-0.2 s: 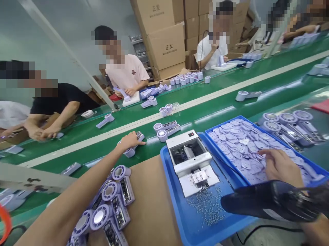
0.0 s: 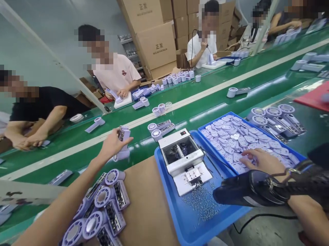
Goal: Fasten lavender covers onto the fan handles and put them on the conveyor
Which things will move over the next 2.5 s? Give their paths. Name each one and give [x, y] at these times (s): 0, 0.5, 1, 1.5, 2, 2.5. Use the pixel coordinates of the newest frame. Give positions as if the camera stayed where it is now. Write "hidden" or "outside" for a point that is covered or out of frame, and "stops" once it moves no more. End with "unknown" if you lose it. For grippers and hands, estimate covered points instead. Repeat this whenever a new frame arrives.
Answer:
pair of lavender handheld fans: hidden [145, 214] [148, 231] [154, 233] [150, 230] [154, 229]
lavender oval cover: hidden hidden hidden [149, 221] [150, 215] [154, 215]
lavender oval cover: hidden hidden hidden [157, 214] [155, 206] [170, 219]

